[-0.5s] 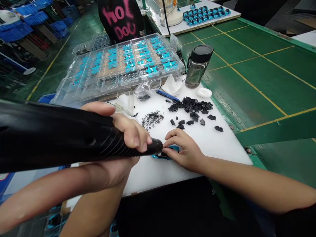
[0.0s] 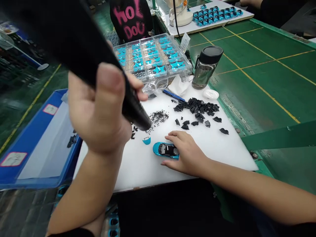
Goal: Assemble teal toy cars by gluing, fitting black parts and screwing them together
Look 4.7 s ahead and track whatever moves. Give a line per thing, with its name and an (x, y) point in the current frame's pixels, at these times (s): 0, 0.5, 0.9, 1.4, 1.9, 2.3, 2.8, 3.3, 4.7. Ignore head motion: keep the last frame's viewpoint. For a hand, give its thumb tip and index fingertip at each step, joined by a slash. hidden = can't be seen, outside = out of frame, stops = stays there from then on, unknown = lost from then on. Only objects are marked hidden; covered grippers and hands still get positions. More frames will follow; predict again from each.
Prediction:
black electric screwdriver: (84, 49) (131, 48) stops
teal toy car body: (166, 151) (167, 148) (168, 146) (168, 148) (168, 147) (168, 146) (170, 145) (168, 147) (167, 151)
small teal car hood piece: (147, 141) (147, 141) (151, 141) (157, 141) (157, 145) (158, 144) (160, 135) (159, 141) (157, 150)
right hand: (163, 162)/(165, 139) (164, 157)/(166, 142) (165, 153)/(166, 138) (164, 155)/(165, 138) (165, 155)/(165, 138) (165, 156)/(166, 137) (172, 140)/(165, 152) (171, 146)/(165, 156) (164, 162)/(165, 139)

